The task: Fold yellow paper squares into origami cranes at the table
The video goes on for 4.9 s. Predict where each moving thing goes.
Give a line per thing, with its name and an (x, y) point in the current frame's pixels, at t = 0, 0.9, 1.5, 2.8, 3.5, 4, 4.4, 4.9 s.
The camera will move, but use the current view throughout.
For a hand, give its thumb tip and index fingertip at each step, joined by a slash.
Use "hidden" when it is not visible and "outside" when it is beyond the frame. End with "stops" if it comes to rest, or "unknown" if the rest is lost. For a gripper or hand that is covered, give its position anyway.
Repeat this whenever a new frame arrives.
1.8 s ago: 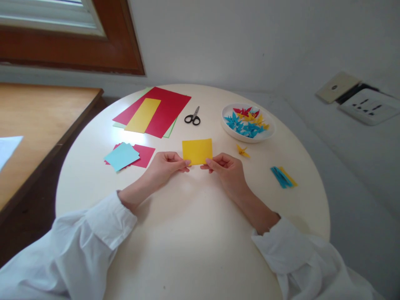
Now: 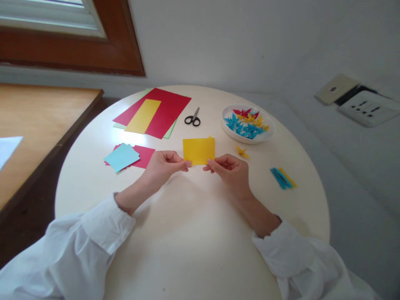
folded yellow paper: (199, 151) (199, 152) (192, 157) (187, 158) (187, 157) (191, 156) (190, 155) (193, 157)
left hand: (193, 164)/(184, 169) (193, 163)/(183, 164) (198, 169)/(199, 168) (197, 171)/(195, 166) (198, 172)/(195, 167) (197, 171)/(196, 171) (196, 169)/(195, 170) (197, 173)/(198, 174)
right hand: (206, 160)/(212, 165) (206, 161)/(212, 166) (200, 165)/(207, 171) (199, 163)/(206, 169) (199, 165)/(205, 169) (201, 163)/(209, 165) (203, 160)/(208, 151) (197, 169)/(204, 153)

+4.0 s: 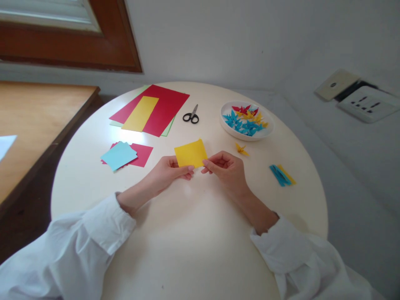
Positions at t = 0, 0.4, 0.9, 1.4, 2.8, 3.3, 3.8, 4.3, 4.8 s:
folded yellow paper: (191, 154) (190, 153) (193, 155) (190, 152) (201, 149) (200, 149) (197, 151) (199, 153) (194, 149)
right hand: (201, 161)/(209, 163) (203, 157)/(207, 149) (196, 166)/(203, 150) (204, 158)/(211, 146) (202, 160)/(204, 163) (202, 160)/(203, 163) (198, 163)/(200, 165) (195, 167)/(195, 166) (205, 157)/(207, 163)

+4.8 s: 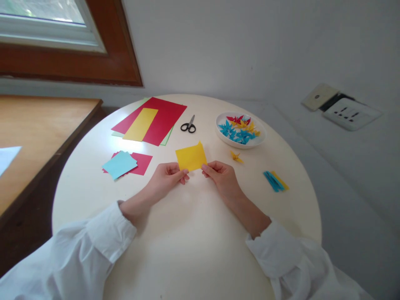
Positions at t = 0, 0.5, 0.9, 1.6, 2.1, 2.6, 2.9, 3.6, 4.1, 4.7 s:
folded yellow paper: (191, 157) (188, 159) (188, 162) (180, 158) (174, 156) (182, 164) (174, 164) (172, 168) (166, 168) (167, 172)
left hand: (191, 170)/(188, 177) (191, 172)/(190, 172) (191, 176)/(192, 177) (187, 171)/(185, 172) (180, 168)/(180, 168) (179, 177)/(180, 175) (179, 180)/(176, 168) (174, 181)/(175, 177) (170, 181)/(170, 174) (167, 178)/(167, 180)
right hand: (202, 165)/(204, 170) (197, 168)/(199, 172) (191, 175)/(190, 172) (205, 163)/(205, 163) (205, 164)/(206, 164) (203, 179)/(202, 175) (205, 188)/(202, 181) (207, 190)/(202, 182) (205, 187)/(200, 180) (205, 188)/(200, 180)

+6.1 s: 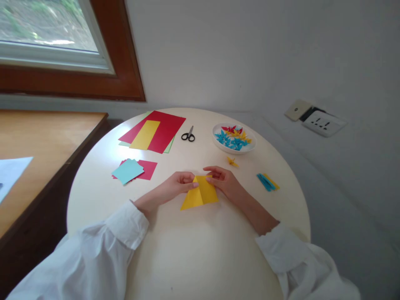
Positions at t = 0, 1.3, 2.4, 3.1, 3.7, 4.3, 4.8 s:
folded yellow paper: (200, 193) (198, 179) (200, 186) (203, 189) (199, 195) (198, 196) (197, 187)
left hand: (200, 185)/(196, 188) (194, 177)/(196, 177) (193, 177)/(190, 178) (196, 179)/(196, 182) (194, 183)/(193, 187) (195, 184)/(194, 188) (192, 177)/(190, 180)
right hand: (205, 179)/(203, 170) (210, 178)/(205, 178) (208, 180)/(206, 180) (208, 176)/(209, 177) (203, 182)/(202, 185) (204, 186)/(202, 187) (208, 178)/(207, 180)

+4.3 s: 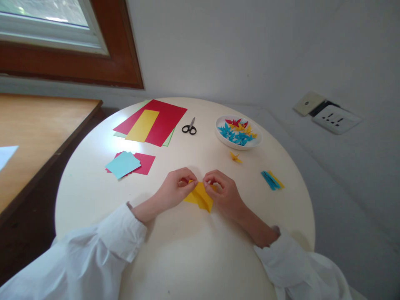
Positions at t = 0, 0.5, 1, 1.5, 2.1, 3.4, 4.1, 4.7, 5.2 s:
folded yellow paper: (200, 195) (200, 186) (201, 186) (201, 179) (201, 192) (208, 189) (211, 188) (210, 185) (202, 194)
left hand: (197, 182)/(196, 186) (194, 175)/(192, 178) (195, 174)/(194, 178) (195, 168)/(192, 173) (198, 181)/(198, 185) (196, 183)/(195, 186) (194, 182)/(192, 185) (196, 173)/(197, 174) (202, 182)/(200, 183)
right hand: (207, 184)/(205, 186) (212, 177)/(211, 179) (214, 175)/(213, 177) (215, 171)/(211, 173) (207, 181)/(207, 188) (215, 176)/(215, 183) (219, 174)/(218, 181) (219, 174)/(218, 181) (208, 181)/(208, 189)

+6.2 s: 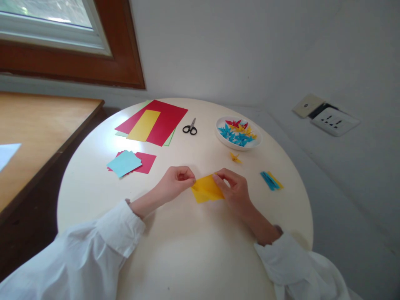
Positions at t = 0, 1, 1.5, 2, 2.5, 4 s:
folded yellow paper: (207, 189) (202, 198) (194, 199) (196, 180) (198, 179) (197, 170)
left hand: (195, 181)/(194, 183) (195, 186)/(194, 190) (190, 184)/(187, 187) (189, 169)/(186, 174) (194, 169)/(194, 175) (191, 165)/(192, 164)
right hand: (214, 176)/(214, 183) (204, 183)/(202, 185) (206, 185)/(205, 188) (214, 179)/(212, 174) (207, 181)/(204, 181) (214, 171)/(212, 171)

